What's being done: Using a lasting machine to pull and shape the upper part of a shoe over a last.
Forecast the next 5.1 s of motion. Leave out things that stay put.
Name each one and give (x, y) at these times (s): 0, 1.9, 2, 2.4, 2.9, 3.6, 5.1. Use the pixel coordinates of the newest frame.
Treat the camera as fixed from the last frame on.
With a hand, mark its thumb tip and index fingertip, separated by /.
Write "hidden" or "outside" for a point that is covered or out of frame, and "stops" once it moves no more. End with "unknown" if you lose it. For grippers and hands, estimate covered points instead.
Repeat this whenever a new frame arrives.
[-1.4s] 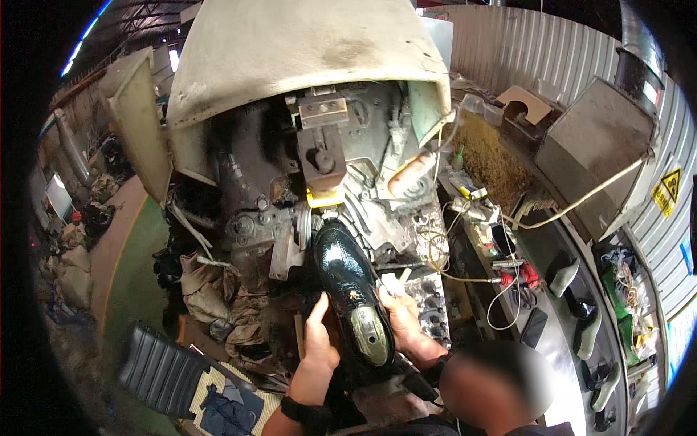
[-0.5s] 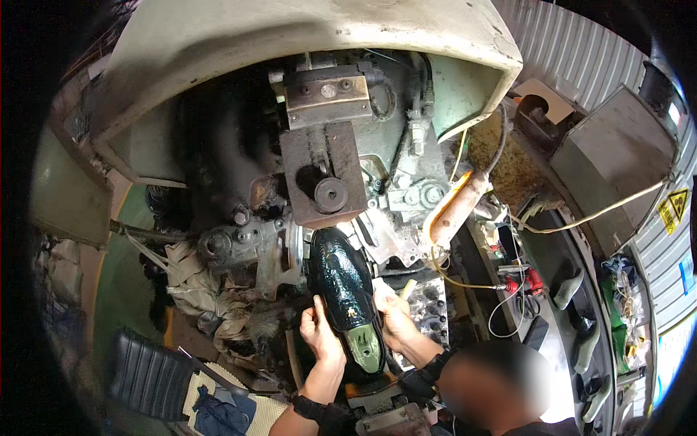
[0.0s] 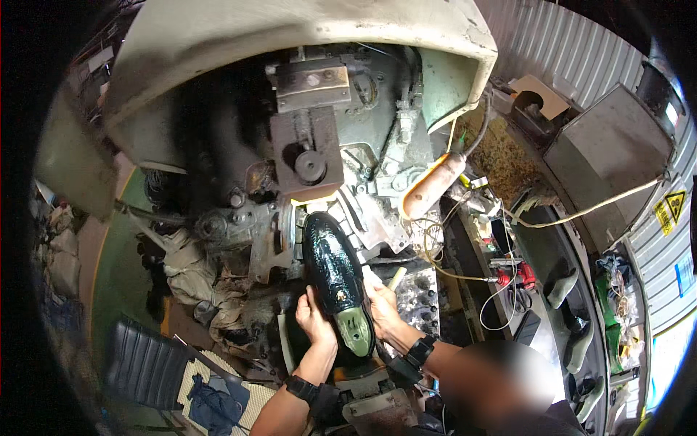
black shoe on green last: (338, 281) (347, 287) (347, 287) (347, 287) (311, 402) (572, 423) outside
green shoe last: (590, 400) (590, 400) (590, 400) (590, 400) (590, 400) (590, 400) (589, 423)
black shoe upper: (580, 424) (580, 424) (580, 424) (580, 424) (580, 424) (580, 424) outside
left hand: (306, 288)/(319, 294) (321, 358)/(317, 354) (322, 358)/(318, 354) (329, 397)/(314, 374) (209, 348)/(228, 333) (560, 382)/(551, 379) (528, 399)/(530, 396)
right hand: (363, 279)/(354, 279) (465, 309)/(450, 312) (463, 314)/(452, 314) (461, 317)/(445, 324) outside/(413, 429) outside/(566, 432) (579, 433)/(589, 434)

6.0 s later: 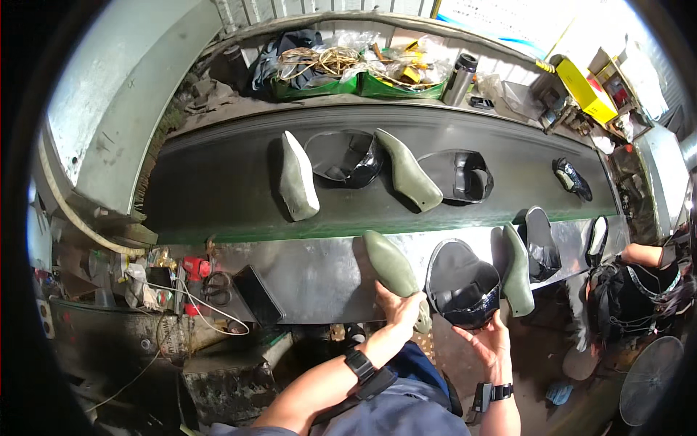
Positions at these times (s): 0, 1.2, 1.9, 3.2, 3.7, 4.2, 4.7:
green shoe last: (394, 272) (407, 311) (383, 349) outside outside stops
black shoe upper: (463, 283) (401, 296) (362, 331) outside outside outside outside
left hand: (417, 298)/(377, 282) (395, 257)/(368, 244) (325, 282)/(314, 287) outside outside outside outside
right hand: (499, 308)/(480, 301) (413, 345)/(428, 308) (393, 311)/(392, 294) outside outside outside outside

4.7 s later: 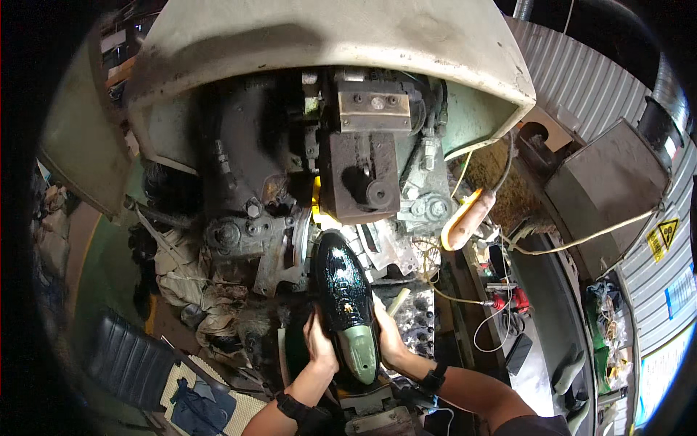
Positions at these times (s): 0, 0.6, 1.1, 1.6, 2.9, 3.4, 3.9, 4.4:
green shoe last: (353, 327) (353, 325) (348, 324) (348, 324) outside hidden hidden hidden
black shoe upper: (344, 292) (345, 288) (340, 287) (340, 287) (546, 434) hidden hidden hidden
green shoe last: (577, 420) (577, 420) (577, 420) (577, 420) (577, 420) (577, 420) (577, 420) (593, 432)
black shoe upper: (585, 430) (585, 430) (585, 430) (585, 430) (585, 430) (585, 430) outside (602, 435)
left hand: (311, 306)/(331, 298) (311, 317)/(308, 310) (296, 359)/(293, 348) (324, 385)/(308, 377) (551, 403)/(544, 407) (518, 425)/(525, 411) (489, 421)/(488, 415) (500, 427)/(498, 421)
right hand: (375, 301)/(359, 294) (376, 320)/(369, 323) (430, 324)/(431, 324) (438, 319)/(437, 319) outside outside outside outside

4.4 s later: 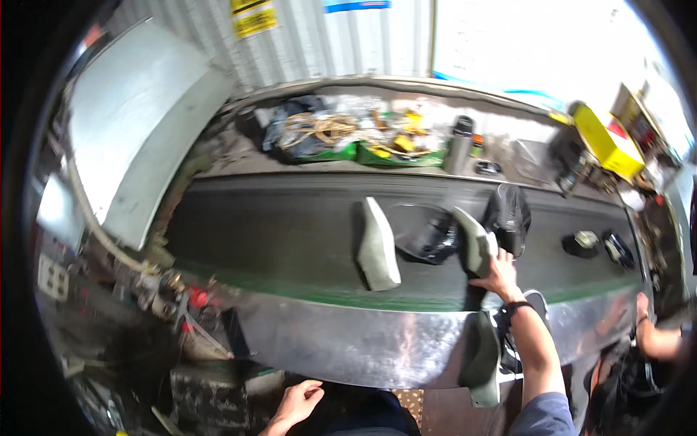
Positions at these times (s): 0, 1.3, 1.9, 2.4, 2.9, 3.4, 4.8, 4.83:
green shoe last: (476, 242) (336, 354) (348, 373) (341, 374) (281, 397) outside outside outside
black shoe upper: (507, 220) (385, 377) (340, 353) (333, 357) (265, 376) outside (161, 432) (161, 433)
left hand: (321, 391)/(318, 384) (320, 320)/(347, 324) (319, 305)/(316, 311) (329, 319)/(315, 316) (225, 339)/(223, 335) (144, 426)/(144, 424) outside outside
right hand: (477, 278)/(492, 250) (403, 408)/(410, 400) (346, 406)/(375, 368) (353, 405)/(361, 372) (274, 363)/(288, 364) outside (155, 427)/(157, 424) (155, 426)/(157, 424)

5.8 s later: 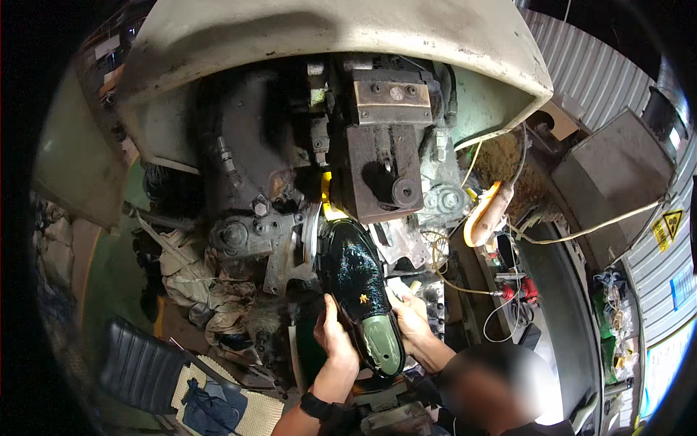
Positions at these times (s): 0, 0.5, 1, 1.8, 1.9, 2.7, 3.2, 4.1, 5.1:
left hand: (324, 295)/(336, 294) (321, 295)/(334, 304) (322, 300)/(338, 305) (328, 304)/(338, 296) (324, 307)/(332, 298) (289, 391)/(279, 382) (323, 332)/(323, 322) (320, 316)/(339, 311) (263, 359)/(251, 348)
right hand: (385, 289)/(380, 288) (383, 287)/(379, 286) (385, 295)/(380, 293) (395, 305)/(381, 300) (395, 305)/(381, 301) (394, 305)/(385, 292) (388, 299)/(370, 297) (389, 302)/(374, 296) (454, 315)/(453, 312)

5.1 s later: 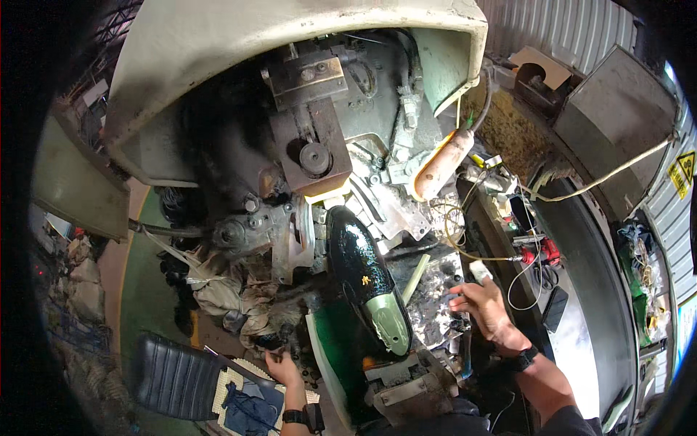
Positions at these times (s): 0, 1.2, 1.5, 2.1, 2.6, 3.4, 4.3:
green shoe last: (376, 296) (298, 404) (381, 417) (612, 422) hidden hidden hidden
black shoe upper: (358, 262) (254, 395) (349, 390) (599, 412) hidden hidden hidden
green shoe last: (617, 410) (617, 410) (617, 410) (617, 410) (617, 410) (610, 424) (602, 365)
black shoe upper: hidden hidden hidden (618, 429) (618, 429) (618, 434) (626, 378)
left hand: (292, 352)/(280, 343) (211, 384)/(220, 366) (274, 356)/(288, 341) (588, 381)/(583, 377) (561, 392)/(556, 386) (544, 322)/(543, 300) (597, 367)/(590, 367)
right hand: (467, 285)/(467, 282) (407, 416)/(401, 382) outside/(456, 415) outside/(605, 431) unknown

